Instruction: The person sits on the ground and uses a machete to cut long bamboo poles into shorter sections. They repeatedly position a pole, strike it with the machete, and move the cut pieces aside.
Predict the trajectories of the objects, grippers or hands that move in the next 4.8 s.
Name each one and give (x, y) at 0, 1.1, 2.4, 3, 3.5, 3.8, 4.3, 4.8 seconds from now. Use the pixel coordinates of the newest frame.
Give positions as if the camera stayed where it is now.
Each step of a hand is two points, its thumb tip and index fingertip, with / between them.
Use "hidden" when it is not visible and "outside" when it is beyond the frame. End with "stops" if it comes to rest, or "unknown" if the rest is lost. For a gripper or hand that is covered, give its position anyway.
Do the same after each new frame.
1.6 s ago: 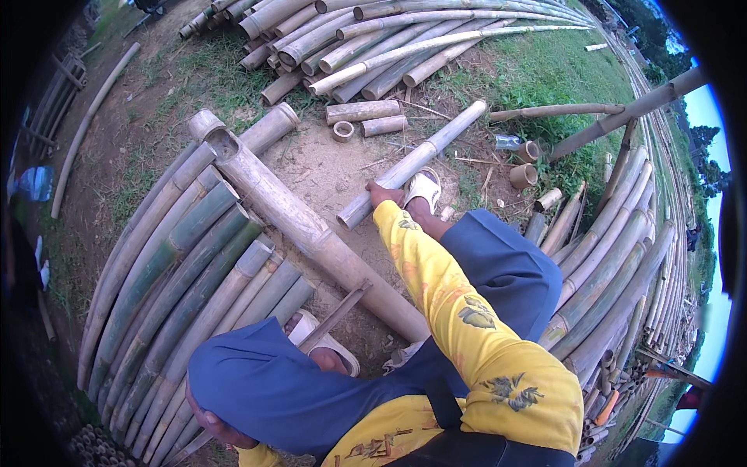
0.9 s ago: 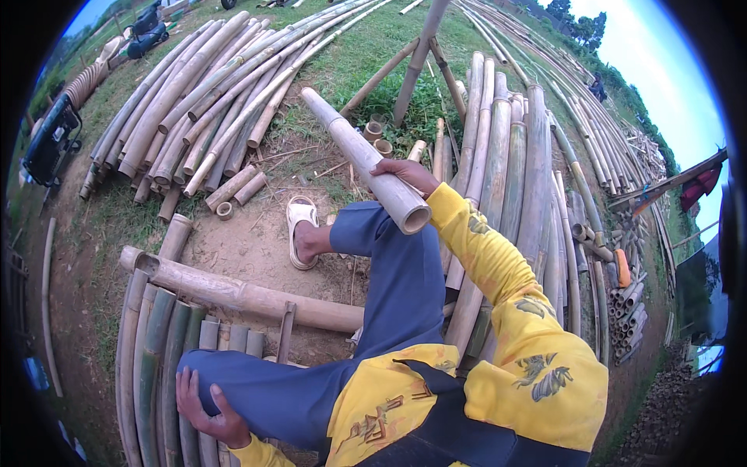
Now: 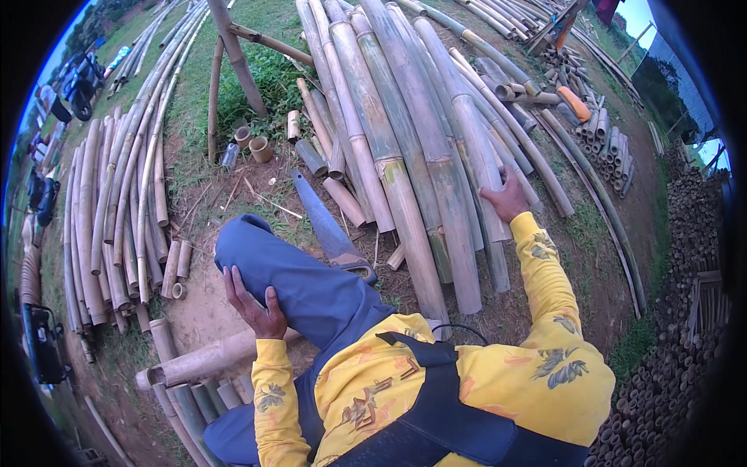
short pale bamboo section: (468, 120) (465, 136) hidden hidden hidden hidden hidden hidden
long grey-tan bamboo pole: (127, 176) (127, 176) (127, 176) (133, 165) (151, 156) (158, 160) (149, 169) (157, 156)
thin cream bamboo pole: (152, 134) (152, 134) (152, 134) (152, 134) (108, 216) (115, 222) (80, 243) (119, 188)
left hand: (268, 286)/(231, 267) (273, 287)/(234, 265) (130, 269)/(117, 273) (134, 252)/(128, 254) (152, 223)/(147, 224) (163, 229)/(159, 231) (157, 270)/(155, 269) (183, 290)/(170, 285)
right hand: (479, 190)/(495, 172) (433, 194)/(440, 169) (189, 263)/(183, 252) (189, 237)/(186, 226) (207, 274)/(199, 259) (223, 289)/(211, 272) (234, 271)/(225, 253) (228, 272)/(223, 256)

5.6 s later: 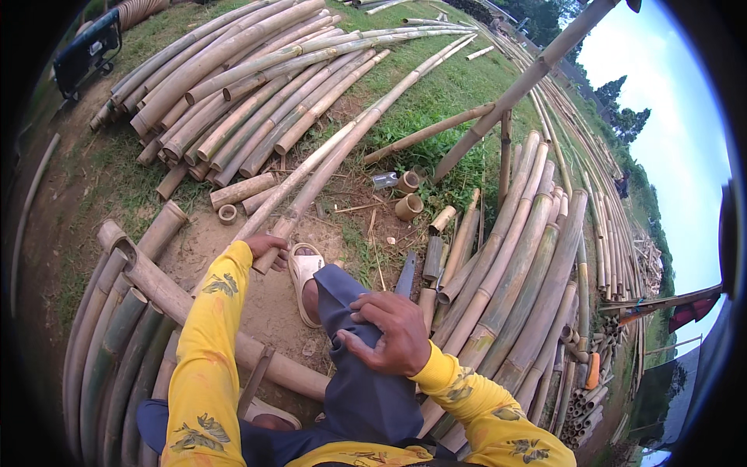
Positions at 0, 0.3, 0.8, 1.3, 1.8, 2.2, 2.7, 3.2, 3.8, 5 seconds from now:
long grey-tan bamboo pole: (356, 133) (354, 125) (270, 150) (243, 241) (221, 277) (229, 247) (272, 205) (201, 323) (224, 291) (184, 330)
left hand: (289, 244)/(281, 243) (271, 238)/(261, 228) (149, 306)/(135, 274) (144, 457)/(128, 443) (134, 425)/(129, 414) (220, 293)/(197, 265) (239, 261)/(229, 246) (178, 406)/(164, 386) outside (161, 407)/(139, 392)
right hand: (346, 335)/(360, 318) (347, 332)/(361, 317) (343, 332)/(355, 314) (362, 303)/(373, 293) (373, 301)/(378, 295) (371, 312)/(377, 305) (352, 323)/(361, 311) (364, 296)/(369, 288) (383, 286)/(387, 281) (325, 333)/(302, 306)

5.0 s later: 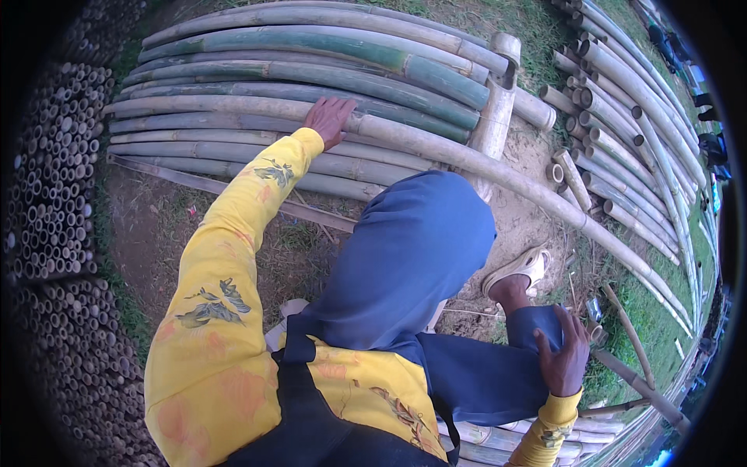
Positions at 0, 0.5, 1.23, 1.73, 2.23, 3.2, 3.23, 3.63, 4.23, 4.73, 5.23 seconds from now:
long grey-tan bamboo pole: (455, 155) (436, 145) (449, 147) (454, 149) (459, 153) (501, 180) (502, 180) (503, 172) (511, 169) (499, 138) (510, 162)
thin split bamboo strip: (292, 208) (250, 204) (252, 125) (235, 111) (221, 110) (344, 112) (347, 109) (386, 123) (416, 123) (419, 125) (428, 131)
hand saw with dark handle: hidden hidden hidden hidden hidden hidden hidden hidden hidden (480, 353) (497, 352)
left hand: (343, 133)/(353, 104) (268, 186)/(259, 200) (262, 107)/(266, 112) (235, 94)/(247, 93) (235, 87)/(247, 87) (375, 153)/(384, 122) (375, 150)/(384, 122) (373, 139)/(377, 119) (400, 136)/(402, 115) (388, 115)/(395, 97) (396, 132)/(403, 108)
right hand: (538, 332)/(557, 306) (453, 253)/(449, 240) (477, 214)/(477, 192) (451, 183)/(443, 151) (453, 170)/(448, 136) (435, 161)/(434, 137) (436, 161)/(435, 136) (579, 266)/(590, 241) (470, 369)/(478, 367) (443, 359)/(450, 363) (418, 344)/(429, 347)

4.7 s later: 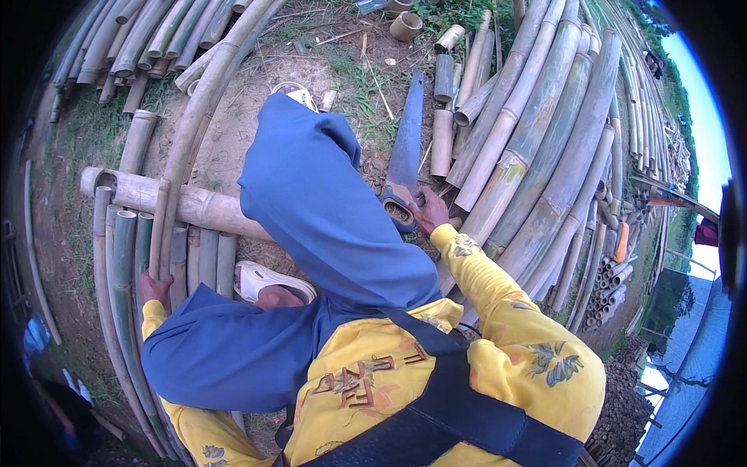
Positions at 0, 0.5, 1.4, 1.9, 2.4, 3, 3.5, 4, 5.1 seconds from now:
long grey-tan bamboo pole: (187, 140) (191, 134) (180, 146) (177, 152) (173, 157) (171, 163) (170, 165) (172, 162) (166, 190)
thin split bamboo strip: (153, 284) (160, 278) (160, 276) (161, 285) (163, 287) (165, 288) (166, 287) (166, 286) (143, 304)
hand saw with dark handle: (405, 161) (413, 134) (282, 76) (212, 191) (225, 187) (225, 193) (227, 190) (231, 189) (176, 177)
left hand: (167, 277)/(154, 269) (176, 274)/(160, 265) (178, 266)/(164, 261) (178, 273)/(165, 269) (179, 275)/(164, 266) (179, 276)/(165, 269) (180, 277)/(166, 270) (180, 276)/(163, 268) (149, 270)/(137, 273)
right hand: (410, 205)/(417, 195) (394, 228)/(399, 214) (430, 179)/(426, 155) (277, 219)/(279, 209) (294, 223)/(295, 214) (284, 225)/(280, 214) (293, 226)/(285, 216) (295, 226)/(284, 213) (228, 200)/(225, 191)

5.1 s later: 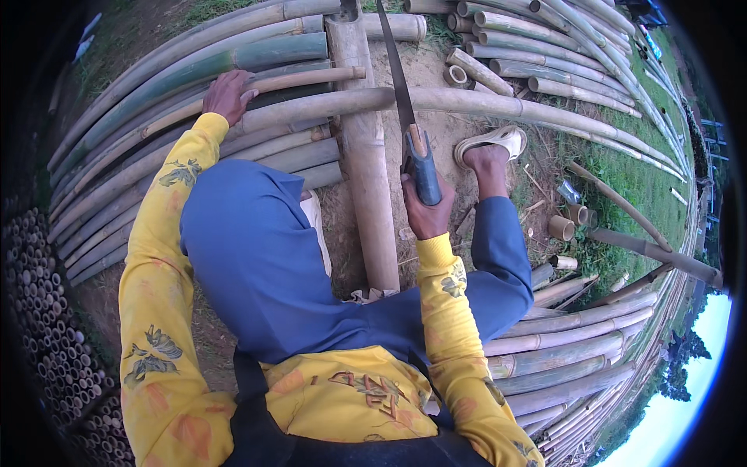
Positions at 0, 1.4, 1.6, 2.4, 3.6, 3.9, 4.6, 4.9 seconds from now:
long grey-tan bamboo pole: (385, 98) (409, 108) (405, 109) (414, 105) (405, 103) stops
thin split bamboo strip: (222, 98) (230, 113) stops
hand saw with dark handle: (405, 107) (407, 127) (420, 199) (413, 132) (422, 207) (418, 180) (419, 171) (420, 202)
left hand: (265, 93)/(252, 77) (284, 141)/(282, 112) (282, 140)/(279, 113) (283, 138)/(280, 110) (283, 137)/(278, 109) (281, 133)/(278, 102) (283, 130)/(279, 102) (279, 134)/(274, 106)
right hand: (404, 177)/(409, 168) (410, 205)/(414, 198) (428, 281)/(431, 270) (416, 209)/(419, 206) (429, 300)/(433, 286) (423, 267)/(427, 259) (426, 253)/(429, 246) (428, 300)/(433, 287)

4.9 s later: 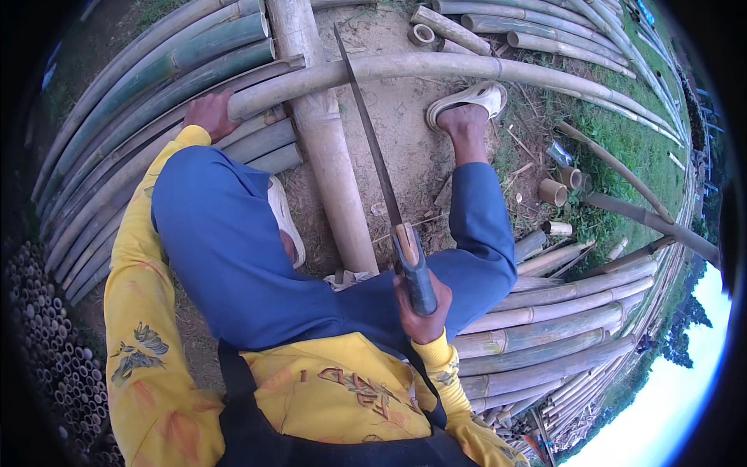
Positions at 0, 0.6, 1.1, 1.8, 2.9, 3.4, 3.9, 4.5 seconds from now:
hand saw with dark handle: (384, 181) (388, 188) (388, 181) (378, 151) (394, 193) (386, 191) (375, 141) (380, 155)
right hand: (397, 288)/(402, 274) (399, 287)/(401, 273) (398, 281)/(403, 264) (391, 243)/(398, 235) (408, 290)/(415, 277) (398, 291)/(401, 275) (384, 225)/(389, 217) (389, 241)/(394, 231)

